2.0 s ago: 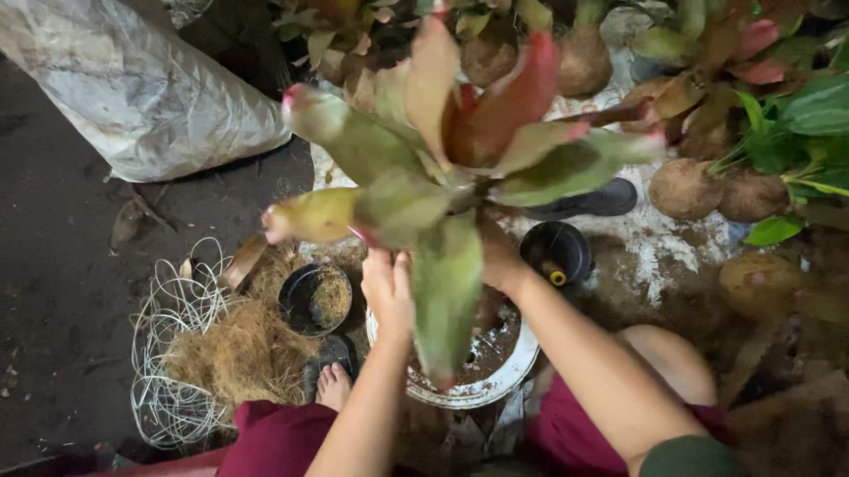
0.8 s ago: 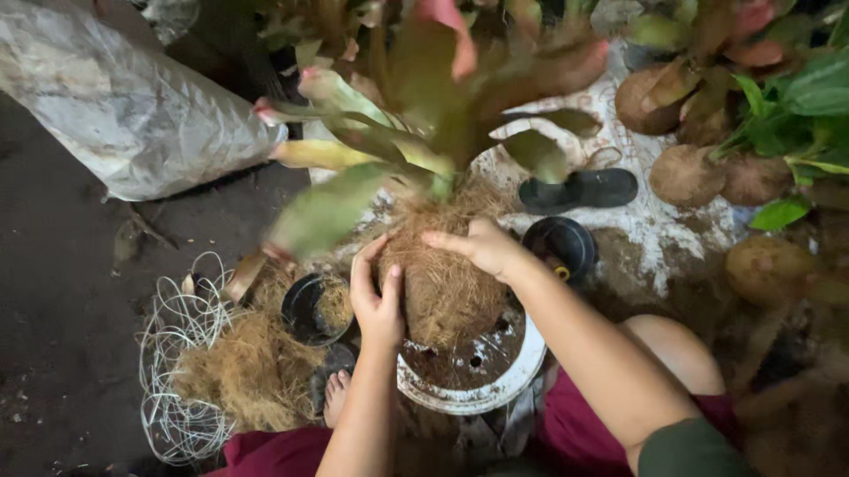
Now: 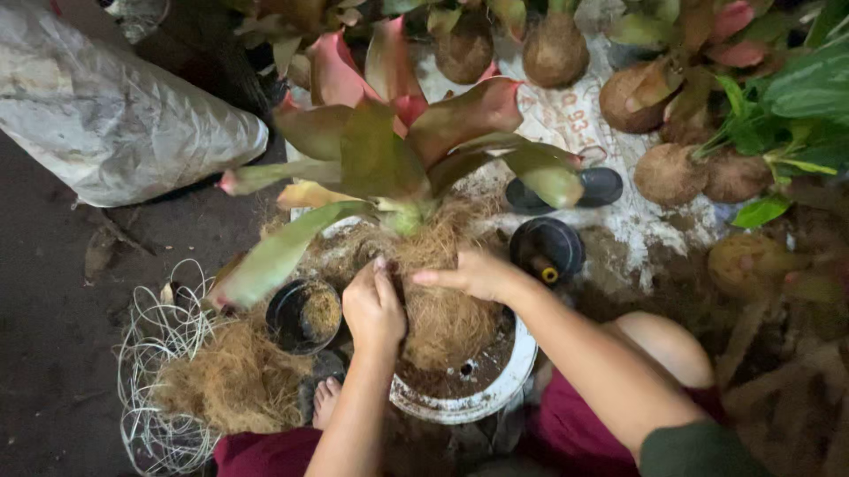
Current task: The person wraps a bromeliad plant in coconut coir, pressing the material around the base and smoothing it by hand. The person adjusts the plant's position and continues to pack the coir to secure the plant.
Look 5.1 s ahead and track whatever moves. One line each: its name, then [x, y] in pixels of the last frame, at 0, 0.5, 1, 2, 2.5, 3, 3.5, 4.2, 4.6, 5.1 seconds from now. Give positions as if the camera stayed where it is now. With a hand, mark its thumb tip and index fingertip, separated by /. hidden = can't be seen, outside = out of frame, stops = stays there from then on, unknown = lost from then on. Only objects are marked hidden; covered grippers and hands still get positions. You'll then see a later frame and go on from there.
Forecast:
bromeliad with coir-wrapped root ball: [432, 258] [430, 251] [420, 245] [412, 227] [422, 232] [418, 238] [407, 246] [415, 248] [436, 259] [429, 250]
left hand: [379, 263]/[386, 263] [385, 269]/[377, 252] [385, 262]/[375, 241] [346, 248]/[380, 236] [332, 252]/[379, 233] [334, 256]/[368, 235] [361, 262]/[360, 245] [360, 286]/[375, 266] [377, 268]/[392, 256] [355, 275]/[373, 262]
right hand: [418, 280]/[420, 263] [415, 263]/[408, 247] [416, 257]/[446, 219] [392, 299]/[383, 265] [376, 333]/[370, 296] [392, 307]/[385, 303] [442, 257]/[438, 232] [458, 233]/[452, 230] [477, 246]/[467, 235] [476, 223]/[464, 218]

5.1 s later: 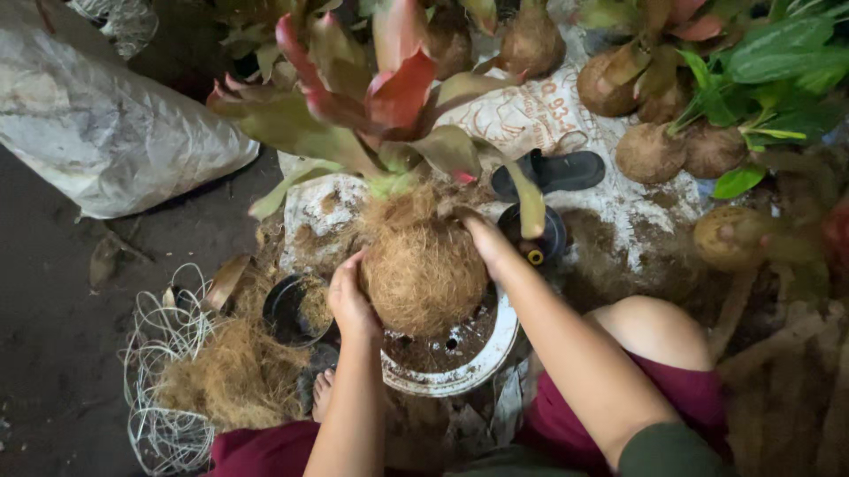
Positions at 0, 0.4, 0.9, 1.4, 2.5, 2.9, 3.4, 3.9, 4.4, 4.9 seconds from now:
bromeliad with coir-wrapped root ball: [418, 238] [405, 237] [410, 243] [393, 234] [412, 235] [401, 239] [404, 250] [388, 247] [405, 244] [412, 248]
left hand: [346, 264]/[363, 251] [348, 269]/[363, 248] [365, 242]/[388, 239] [358, 238]/[381, 236] [354, 252]/[356, 248] [354, 264]/[363, 246] [357, 254]/[378, 244] [348, 254]/[371, 245] [348, 252]/[368, 239] [352, 288]/[368, 263]
right hand: [463, 210]/[452, 207] [460, 215]/[454, 213] [459, 226]/[458, 212] [410, 251]/[434, 189] [473, 212]/[468, 197] [463, 255]/[460, 230] [436, 257]/[439, 223] [370, 303]/[393, 228] [462, 218]/[438, 208] [469, 213]/[450, 219]

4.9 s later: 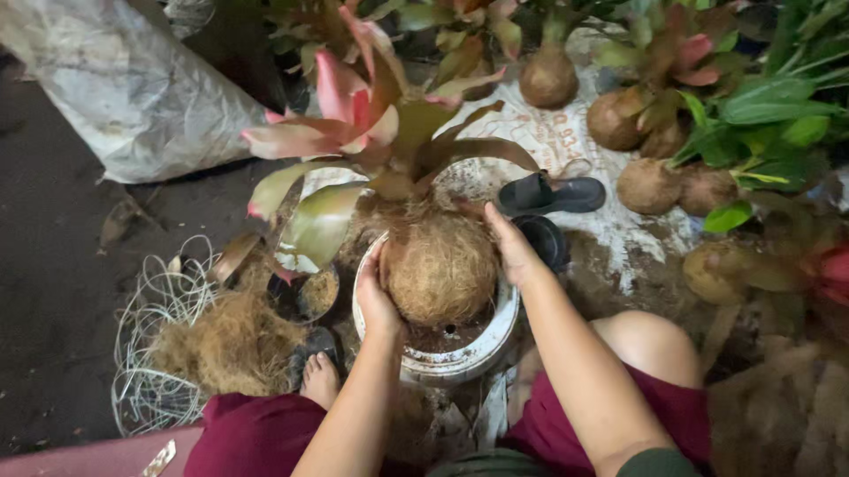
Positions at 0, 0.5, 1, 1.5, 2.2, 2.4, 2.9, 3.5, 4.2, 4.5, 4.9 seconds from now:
bromeliad with coir-wrapped root ball: [428, 232] [433, 231] [440, 227] [438, 225] [432, 225] [425, 222] [422, 232] [424, 213] [424, 205] [418, 217] [435, 230]
left hand: [368, 261]/[385, 241] [373, 241]/[390, 231] [375, 235]/[397, 222] [366, 247]/[374, 231] [394, 263]/[379, 240] [409, 262]/[385, 233] [367, 268]/[363, 249] [382, 232]/[385, 217] [375, 217]/[388, 208] [358, 249]/[367, 239] [376, 252]/[379, 239]
right hand: [487, 206]/[466, 212] [479, 218]/[478, 226] [482, 218]/[480, 213] [482, 216]/[475, 209] [457, 243]/[468, 215] [446, 251]/[469, 217] [465, 229]/[466, 213] [463, 222]/[464, 196] [469, 212]/[469, 183] [456, 221]/[454, 193] [470, 211]/[459, 196]

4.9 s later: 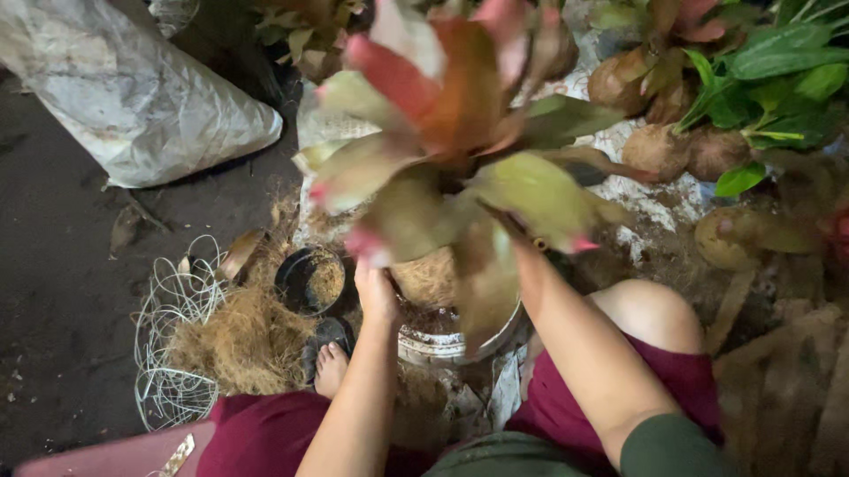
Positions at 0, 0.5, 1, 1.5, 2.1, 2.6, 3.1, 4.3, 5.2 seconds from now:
bromeliad with coir-wrapped root ball: [431, 219] [488, 231] [494, 228] [500, 233] [492, 231] [479, 235] [481, 239] [438, 228] [414, 228]
left hand: [373, 245]/[377, 232] [406, 249]/[399, 209] [463, 253]/[426, 203] [469, 268]/[435, 198] [381, 273]/[378, 210] [370, 279]/[358, 220] [374, 232]/[382, 207] [376, 234]/[383, 226] [383, 245]/[384, 240]
right hand: [464, 197]/[453, 183] [524, 191]/[482, 194] [532, 199]/[480, 196] [531, 204]/[474, 201] [532, 198]/[478, 186] [523, 215]/[472, 207] [515, 216]/[482, 212] [444, 234]/[449, 206] [413, 263]/[438, 210]

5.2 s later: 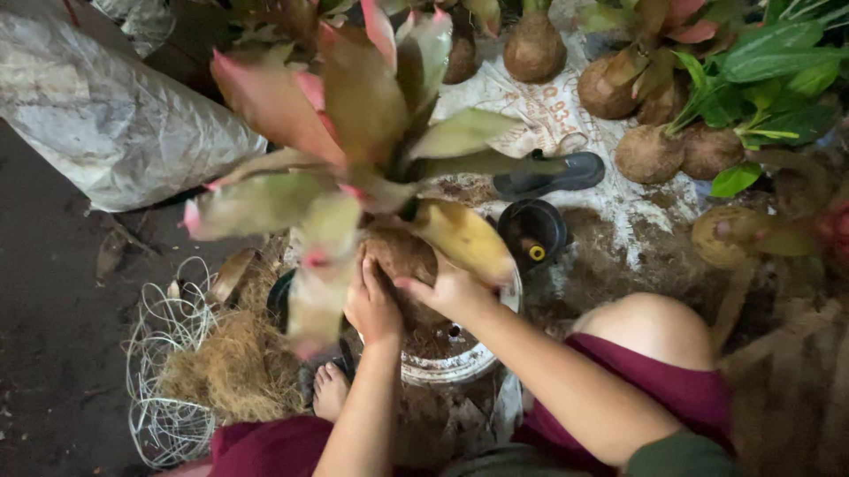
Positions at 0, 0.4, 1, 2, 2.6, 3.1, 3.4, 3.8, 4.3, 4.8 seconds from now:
bromeliad with coir-wrapped root ball: [395, 245] [389, 237] [403, 243] [396, 232] [400, 229] [381, 257] [383, 263] [396, 262] [390, 261] [374, 259]
left hand: [366, 264]/[367, 258] [362, 262]/[361, 244] [360, 262]/[343, 255] [347, 244]/[362, 229] [348, 236]/[366, 229] [368, 258]/[330, 242] [375, 253]/[351, 237] [385, 250]/[360, 215] [377, 252]/[357, 242] [351, 245]/[355, 250]
right hand: [394, 283]/[417, 227] [395, 292]/[409, 236] [458, 216]/[445, 203] [440, 230]/[432, 211] [490, 199]/[481, 187] [458, 249]/[453, 225] [422, 251]/[429, 213] [474, 207]/[441, 204] [473, 195]/[435, 196] [446, 225]/[427, 218]

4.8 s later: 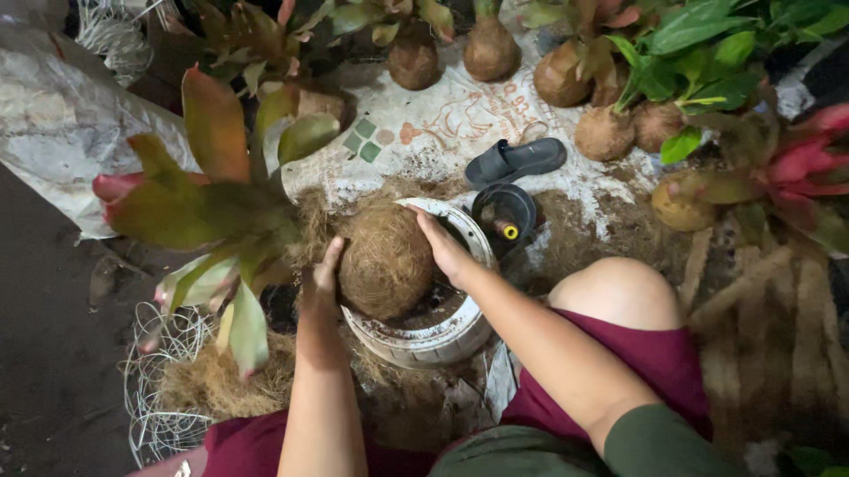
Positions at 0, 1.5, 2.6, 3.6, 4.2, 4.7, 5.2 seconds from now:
bromeliad with coir-wrapped root ball: [358, 252] [327, 240] [291, 246] [352, 302] [355, 316] [347, 318] [339, 312]
left hand: [334, 239]/[340, 246] [278, 215]/[318, 198] [227, 227]/[285, 211] [312, 271]/[342, 265] [311, 302]/[331, 294] [300, 297]/[322, 289] [297, 287]/[317, 273]
right hand: [422, 213]/[405, 209] [495, 311]/[490, 303] [502, 304]/[488, 281] [455, 113]/[454, 134] [471, 108]/[476, 127] [443, 202]/[415, 223] [453, 252]/[454, 259]

